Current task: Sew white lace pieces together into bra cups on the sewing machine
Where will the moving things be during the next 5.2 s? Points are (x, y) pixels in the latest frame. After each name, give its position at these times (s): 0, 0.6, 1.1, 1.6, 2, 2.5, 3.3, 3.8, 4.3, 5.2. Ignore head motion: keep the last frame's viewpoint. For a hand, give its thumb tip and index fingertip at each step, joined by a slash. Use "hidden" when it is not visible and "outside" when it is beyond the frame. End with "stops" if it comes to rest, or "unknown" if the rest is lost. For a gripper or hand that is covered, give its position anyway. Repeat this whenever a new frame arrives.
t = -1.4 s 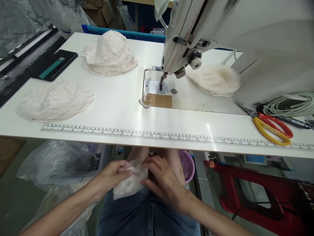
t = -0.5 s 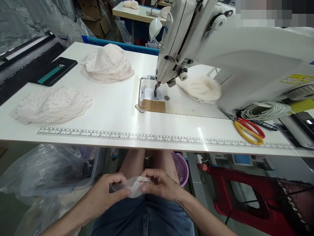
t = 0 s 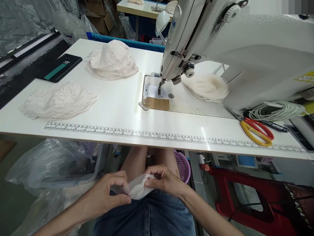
white lace bra cup piece: (137, 187) (135, 195) (134, 193) (136, 192) (133, 198) (132, 198) (129, 198) (129, 199) (129, 200) (132, 200)
white lace bra cup piece: (136, 189) (134, 197) (133, 195) (135, 193) (132, 200) (131, 200) (128, 199) (128, 201) (128, 201) (131, 201)
left hand: (133, 197)/(126, 201) (130, 197)/(133, 201) (125, 202)/(130, 207) (129, 203)/(126, 208) (129, 205)/(127, 216) (126, 208)/(128, 213) (128, 200)/(123, 207) (133, 201)/(119, 205) (133, 201)/(114, 206) (134, 199)/(121, 208)
right hand: (145, 185)/(143, 184) (145, 195)/(141, 187) (147, 185)/(146, 183) (142, 191)/(142, 187) (142, 203)/(139, 197) (138, 204)/(139, 196) (139, 200)/(139, 192) (136, 206)/(138, 197) (136, 204)/(139, 199) (136, 209)/(141, 197)

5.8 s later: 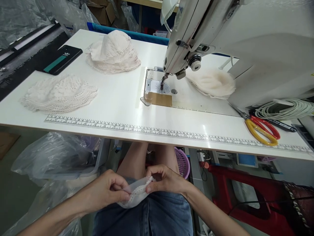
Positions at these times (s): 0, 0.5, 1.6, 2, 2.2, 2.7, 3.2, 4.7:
left hand: (131, 197)/(129, 204) (129, 201)/(133, 204) (123, 204)/(130, 206) (123, 202)/(130, 206) (122, 202)/(131, 206) (126, 205)/(135, 205) (129, 207)/(134, 210) (133, 197)/(122, 198)
right hand: (148, 195)/(148, 186) (148, 194)/(148, 186) (150, 191)/(153, 184) (150, 189)/(152, 183) (149, 189)/(152, 183) (147, 193)/(150, 185) (148, 191)/(148, 187) (140, 185)/(143, 182)

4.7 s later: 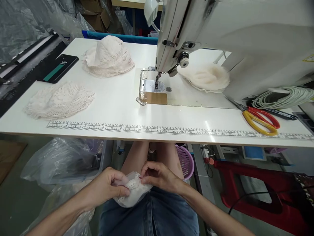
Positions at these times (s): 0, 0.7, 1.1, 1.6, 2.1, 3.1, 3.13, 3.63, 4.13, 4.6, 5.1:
white lace bra cup piece: (132, 189) (165, 175) (173, 178) (156, 182) (155, 177) (163, 169) (163, 169) (164, 169) (197, 136) (170, 105) (165, 87)
white lace bra cup piece: (131, 190) (91, 117) (108, 98) stops
left hand: (134, 194)/(124, 196) (73, 69)/(73, 81) (172, 173)/(166, 168) (164, 167)/(154, 172) (165, 165)/(155, 171) (172, 160)/(161, 166) (172, 160)/(162, 167) (170, 162)/(158, 168) unknown
right hand: (140, 182)/(143, 179) (176, 159)/(172, 157) (172, 163)/(170, 161) (162, 170)/(156, 170) (174, 173)/(163, 173) (167, 172)/(164, 176) (168, 172)/(164, 176) (200, 173)/(198, 176) (203, 124)/(206, 126) (168, 101)/(170, 100) (164, 91)/(167, 88)

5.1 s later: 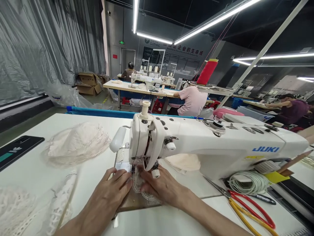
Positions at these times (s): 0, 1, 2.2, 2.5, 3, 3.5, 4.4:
white lace bra cup piece: (139, 182) (138, 180) (138, 182) (138, 177) (138, 178) (135, 171) outside
left hand: (129, 185)/(136, 184) (130, 186)/(135, 187) (134, 191)/(139, 187) (125, 176)/(137, 177) (129, 185)/(137, 181) (120, 179)/(132, 173) unknown
right hand: (138, 188)/(142, 179) (139, 197)/(142, 200) (135, 219)/(140, 190) (135, 208)/(138, 181) (136, 224)/(142, 199) (134, 205)/(140, 186) unknown

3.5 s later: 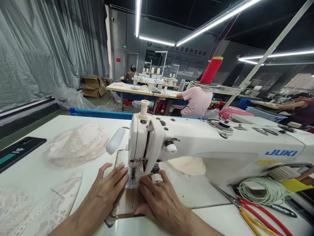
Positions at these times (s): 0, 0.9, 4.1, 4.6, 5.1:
white lace bra cup piece: (61, 203) (61, 203) hidden outside outside

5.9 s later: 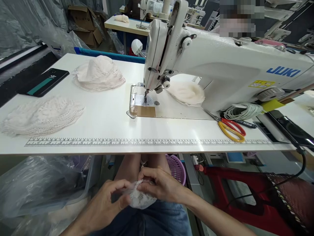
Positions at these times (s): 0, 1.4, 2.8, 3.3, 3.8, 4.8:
white lace bra cup piece: (140, 195) (130, 211) (134, 204) (133, 203) stops
white lace bra cup piece: (139, 196) (129, 213) (133, 205) stops
left hand: (134, 193)/(136, 191) (128, 210)/(129, 217) (134, 205)/(123, 210) (135, 214)/(122, 213) (129, 207)/(120, 214) (132, 204)/(122, 214)
right hand: (138, 188)/(140, 187) (144, 207)/(147, 201) (141, 206)/(145, 199) (137, 209)/(139, 200) (136, 215)/(137, 205) (132, 218)/(137, 206)

